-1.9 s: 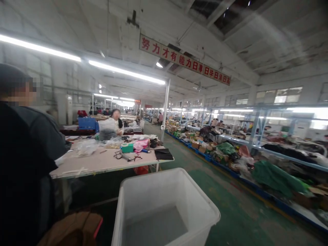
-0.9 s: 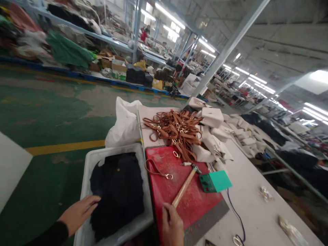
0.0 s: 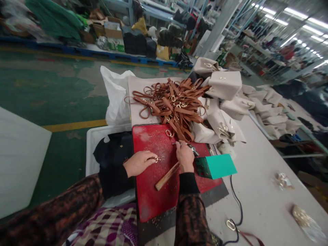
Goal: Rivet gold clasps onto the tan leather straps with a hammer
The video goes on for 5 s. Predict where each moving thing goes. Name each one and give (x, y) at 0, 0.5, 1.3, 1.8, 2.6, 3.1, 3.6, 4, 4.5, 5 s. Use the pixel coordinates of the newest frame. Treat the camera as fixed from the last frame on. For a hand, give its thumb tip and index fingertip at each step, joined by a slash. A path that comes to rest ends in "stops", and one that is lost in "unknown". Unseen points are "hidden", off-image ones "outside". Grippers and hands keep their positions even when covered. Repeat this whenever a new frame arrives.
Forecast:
white-wrapped metal punch: (177, 143) (179, 149) (178, 171) (171, 191) (168, 192) (169, 178) (164, 175) (162, 174) (157, 174) (159, 177)
tan leather strap with gold clasp: (150, 160) (141, 169) (150, 168) (140, 176) (136, 182) (150, 172) (150, 171) (150, 171) (150, 171) (154, 172)
left hand: (155, 160)/(158, 161) (150, 166)/(156, 156) (154, 170)/(155, 168) (150, 163)/(153, 162) (148, 171)/(151, 169) (150, 177)/(154, 180) (150, 177)/(155, 179) (150, 177)/(154, 180) (151, 174)/(154, 172) (156, 177)/(157, 176)
right hand: (178, 143)/(180, 143) (175, 147)/(179, 145) (181, 168)/(180, 165) (173, 189)/(171, 184) (170, 189)/(169, 185) (166, 180)/(170, 176) (160, 176)/(163, 172) (159, 176)/(162, 172) (155, 176)/(155, 171) (165, 174)/(169, 168)

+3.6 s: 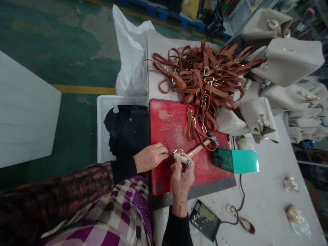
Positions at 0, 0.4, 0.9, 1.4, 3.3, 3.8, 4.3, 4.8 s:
wooden-handled hammer: (194, 152) (194, 152) (194, 152) (194, 152) (175, 190) (187, 191) (186, 194) (180, 184)
white-wrapped metal punch: (182, 159) (180, 158) (175, 156) (176, 159) (174, 157) (176, 157) (177, 159) (177, 144)
left hand: (167, 158)/(171, 160) (167, 158)/(171, 161) (168, 155)/(171, 154) (174, 160)/(175, 158) (176, 158)/(174, 156) (176, 160)/(175, 157) (173, 156)/(171, 158) (174, 159)/(178, 148)
right hand: (179, 160)/(182, 155) (178, 159)/(180, 155) (174, 159)/(173, 153) (185, 159)/(188, 153) (178, 194)/(175, 197) (186, 196)/(182, 196) (182, 198)/(178, 198) unknown

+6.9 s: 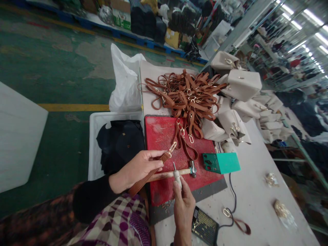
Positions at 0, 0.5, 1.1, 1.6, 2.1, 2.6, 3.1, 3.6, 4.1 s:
wooden-handled hammer: (168, 175) (168, 175) (168, 175) (168, 175) (168, 175) (168, 175) (168, 175) (166, 177) (179, 198)
white-wrapped metal punch: (177, 177) (184, 177) (185, 176) (178, 169) (174, 164) (171, 163) (172, 161) (173, 165) (169, 159)
tan leather strap with gold clasp: (150, 174) (158, 165) (175, 160) (164, 157) (164, 156) (164, 157) (165, 157) (166, 156) (163, 159)
left hand: (165, 165)/(171, 156) (170, 158)/(171, 154) (186, 153)/(187, 147) (163, 160)/(166, 161) (163, 159)/(165, 159) (164, 159)/(164, 159) (165, 160)/(170, 159) (168, 164)/(170, 164) (169, 162)/(169, 162)
right hand: (176, 184)/(177, 177) (186, 181)/(187, 176) (188, 179)/(187, 175) (179, 171)/(179, 169) (174, 166)/(175, 163) (171, 164)/(172, 162) (169, 159)/(170, 158) (174, 169)/(186, 167) (184, 182)/(181, 183)

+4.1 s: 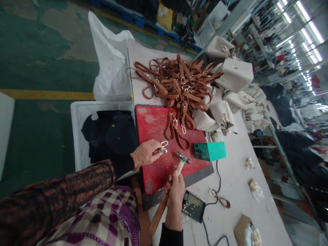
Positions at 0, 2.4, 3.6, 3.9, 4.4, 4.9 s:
wooden-handled hammer: (172, 186) (176, 179) (176, 167) (210, 179) (170, 177) (163, 178)
white-wrapped metal punch: (162, 150) (162, 150) (163, 150) (164, 151) (154, 132) (158, 133)
tan leather strap with gold clasp: (156, 150) (148, 165) (148, 166) (148, 166) (143, 152) (140, 157)
left hand: (162, 153)/(162, 153) (161, 152)/(163, 151) (162, 153)/(164, 153) (161, 152)/(163, 153) (158, 135)/(162, 136) (158, 136)/(163, 137)
right hand: (177, 171)/(174, 172) (175, 178)/(171, 181) (180, 177)/(179, 178) (197, 181)/(197, 177) (170, 166)/(168, 171) (167, 166)/(168, 167)

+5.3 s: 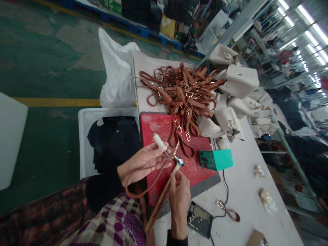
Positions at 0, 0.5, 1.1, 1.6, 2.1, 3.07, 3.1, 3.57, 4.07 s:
wooden-handled hammer: (168, 187) (174, 194) stops
white-wrapped metal punch: (160, 144) (174, 178) (183, 177) (180, 180) (180, 181) (180, 189) (180, 189) (163, 184) (187, 195)
tan leather strap with gold clasp: (151, 180) (160, 168) (166, 173) (171, 174) (167, 175) (149, 191) (149, 191) (150, 184) (170, 202)
left hand: (163, 150)/(166, 147) (160, 172)/(169, 163) (167, 182)/(172, 175) (167, 183)/(175, 175) (162, 181)/(170, 175) (166, 173)/(169, 176) (166, 173)/(169, 176) (163, 172)/(163, 172) (168, 170)/(164, 168)
right hand: (174, 175)/(176, 174) (166, 175)/(169, 169) (178, 175)/(173, 171) (182, 174)/(179, 172) (171, 182)/(175, 178) (170, 187)/(170, 182) (170, 187)/(170, 182) (156, 184)/(156, 180) (186, 191)/(182, 196)

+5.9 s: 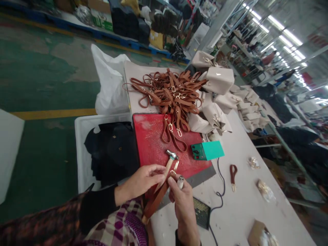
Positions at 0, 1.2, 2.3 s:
white-wrapped metal punch: (180, 182) (171, 168) (163, 164)
tan leather strap with gold clasp: (159, 195) (155, 162) (158, 163)
left hand: (165, 177)/(169, 172) (154, 161)/(155, 162) (153, 161)/(153, 161)
right hand: (170, 178)/(168, 175) (169, 166)/(169, 164) (159, 163)/(160, 161)

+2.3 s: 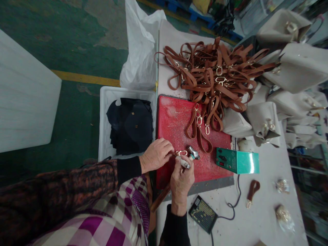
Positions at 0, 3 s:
wooden-handled hammer: (167, 190) (234, 215)
left hand: (172, 154)/(171, 154) (181, 162)/(182, 163)
right hand: (179, 160)/(181, 157) (211, 203)/(205, 194)

